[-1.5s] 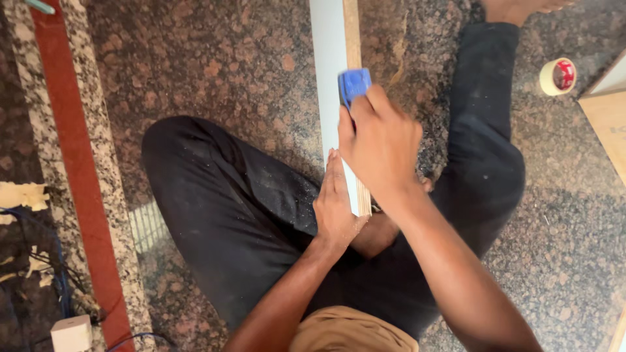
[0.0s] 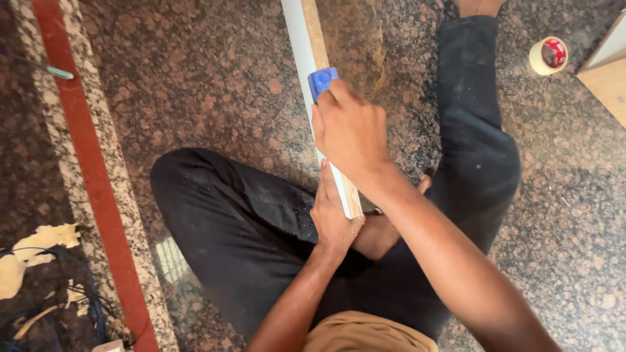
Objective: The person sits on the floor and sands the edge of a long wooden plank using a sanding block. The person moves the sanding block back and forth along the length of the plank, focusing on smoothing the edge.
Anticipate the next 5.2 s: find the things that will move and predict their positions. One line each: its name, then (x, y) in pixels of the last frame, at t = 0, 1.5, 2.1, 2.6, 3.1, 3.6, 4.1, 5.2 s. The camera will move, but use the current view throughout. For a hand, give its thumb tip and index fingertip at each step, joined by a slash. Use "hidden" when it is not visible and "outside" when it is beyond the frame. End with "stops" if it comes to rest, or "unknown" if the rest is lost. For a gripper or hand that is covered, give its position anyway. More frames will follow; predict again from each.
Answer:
blue and red hand plane (sanding tool): (328, 94) (367, 225) (356, 214) (346, 182) (329, 115) (354, 172) (318, 16) hidden
left hand: (356, 203)/(325, 163) (357, 196)/(322, 166) (348, 195)/(321, 168) (352, 195)/(321, 169) (363, 197)/(326, 166) (354, 192)/(322, 166) (355, 200)/(320, 168) (283, 241)/(213, 199)
right hand: (315, 113)/(329, 110) (352, 243)/(365, 244) (341, 232)/(351, 219) (339, 204)/(348, 193) (319, 130)/(333, 131) (342, 191)/(355, 197) (306, 28)/(319, 23) (452, 18)/(450, 21)

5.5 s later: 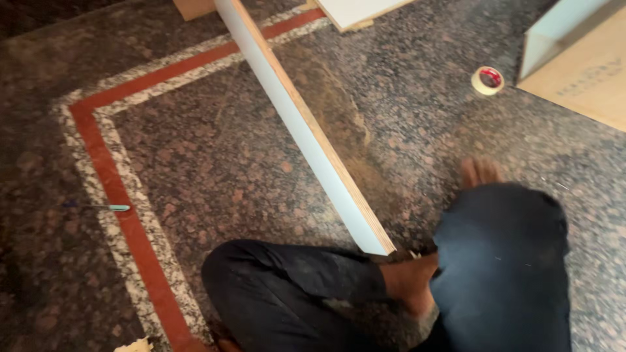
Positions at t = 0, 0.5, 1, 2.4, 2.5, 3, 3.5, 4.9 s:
blue and red hand plane (sanding tool): hidden (399, 91) (329, 93) (320, 79) (318, 76) (321, 79) (325, 81) (356, 130)
left hand: (362, 221)/(332, 173) (287, 215)/(257, 196) (214, 232)/(185, 229) (199, 224)/(170, 228) (197, 227)/(168, 230) (193, 226)/(165, 224) (198, 230)/(170, 228) (311, 163)/(281, 162)
right hand: (478, 90)/(475, 93) (389, 71)/(396, 73) (326, 98)/(334, 97) (315, 86)/(320, 85) (314, 84)/(320, 84) (317, 88)/(327, 89) (320, 89)/(329, 89) (354, 134)/(366, 133)

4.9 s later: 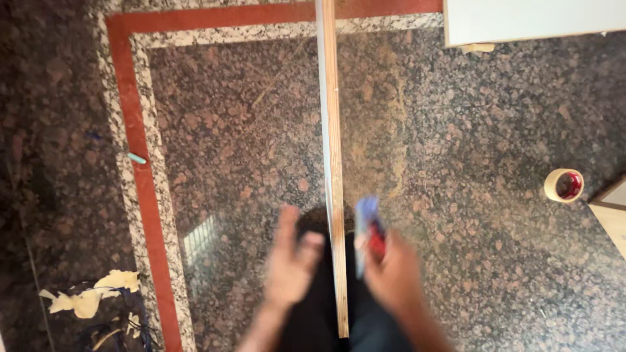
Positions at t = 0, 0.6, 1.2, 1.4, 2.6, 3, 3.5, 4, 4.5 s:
blue and red hand plane (sanding tool): (370, 233) (355, 256) (355, 262) (352, 270) (347, 216) (348, 222) (341, 163) (345, 237) (341, 107)
left hand: (312, 241)/(288, 214) (348, 241)/(329, 217) (349, 250)/(331, 222) (347, 254)/(331, 228) (343, 192)/(324, 170) (349, 200)/(325, 174) (342, 146)/(320, 122) (343, 226)/(326, 188) (338, 92)/(320, 75)
right hand: (364, 241)/(378, 238) (347, 274)/(366, 247) (346, 283)/(368, 256) (344, 293)/(367, 257) (334, 232)/(358, 192) (337, 238)/(358, 204) (328, 181)/(351, 139) (336, 240)/(355, 207) (328, 125)/(346, 81)

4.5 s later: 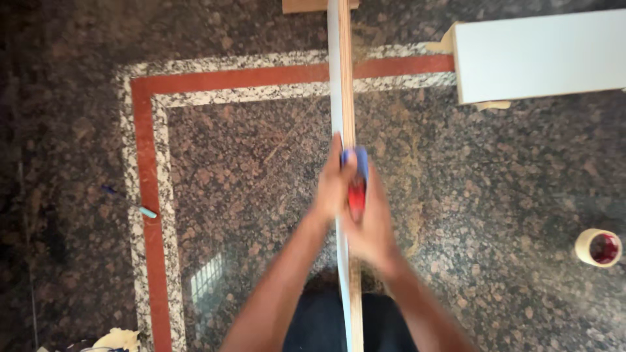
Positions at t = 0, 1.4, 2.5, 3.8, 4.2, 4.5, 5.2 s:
blue and red hand plane (sanding tool): (356, 183) (360, 330) (356, 294) (349, 99) (353, 320) (351, 217) (354, 346)
left hand: (352, 157)/(334, 138) (355, 302)/(337, 264) (351, 267)/(334, 234) (350, 78)/(339, 67) (352, 292)/(331, 256) (348, 192)/(328, 165) (351, 318)/(334, 278)
right hand: (342, 200)/(361, 158) (351, 327)/(371, 294) (342, 308)/(365, 268) (336, 119)/(353, 98) (344, 312)/(363, 278) (338, 235)/(356, 196) (346, 347)/(366, 315)

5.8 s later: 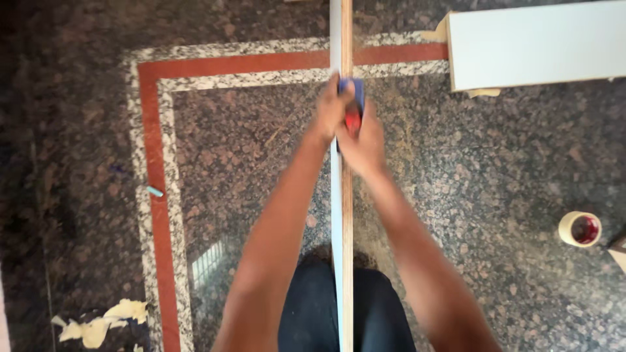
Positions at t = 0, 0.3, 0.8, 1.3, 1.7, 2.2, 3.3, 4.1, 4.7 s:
blue and red hand plane (sanding tool): (352, 107) (346, 295) (344, 141) (347, 319) (342, 184) (345, 275) (343, 333) (343, 219) (343, 108)
left hand: (354, 90)/(346, 82) (346, 267)/(331, 235) (343, 126)/(335, 109) (348, 291)/(334, 257) (342, 165)/(330, 143) (344, 255)/(330, 225) (342, 306)/(328, 276) (343, 206)/(330, 177) (342, 93)/(338, 80)
right hand: (338, 124)/(352, 104) (333, 301)/(356, 263) (333, 159)/(344, 135) (334, 314)/(356, 278) (330, 198)/(346, 162) (337, 281)/(349, 250) (335, 312)/(350, 285) (332, 240)/(348, 206) (325, 122)/(338, 106)

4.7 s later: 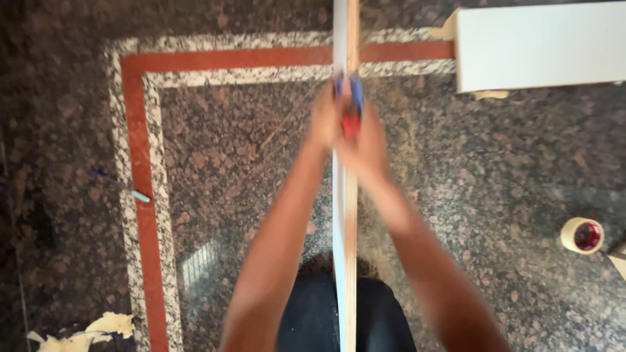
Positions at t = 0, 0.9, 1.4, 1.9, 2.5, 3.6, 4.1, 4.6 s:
blue and red hand plane (sanding tool): (350, 109) (351, 203) (352, 300) (351, 246) outside (348, 326) (351, 162) (352, 260)
left hand: (348, 91)/(342, 77) (347, 178)/(333, 154) (349, 267)/(332, 234) (349, 218)/(332, 189) (348, 333)/(332, 295) (345, 290)/(331, 258) (351, 134)/(334, 117) (348, 231)/(331, 203)
right hand: (331, 125)/(345, 106) (337, 219)/(355, 184) (340, 307)/(362, 268) (336, 260)/(356, 226) outside/(359, 329) (333, 337)/(354, 297) (337, 183)/(352, 157) (338, 271)/(361, 236)

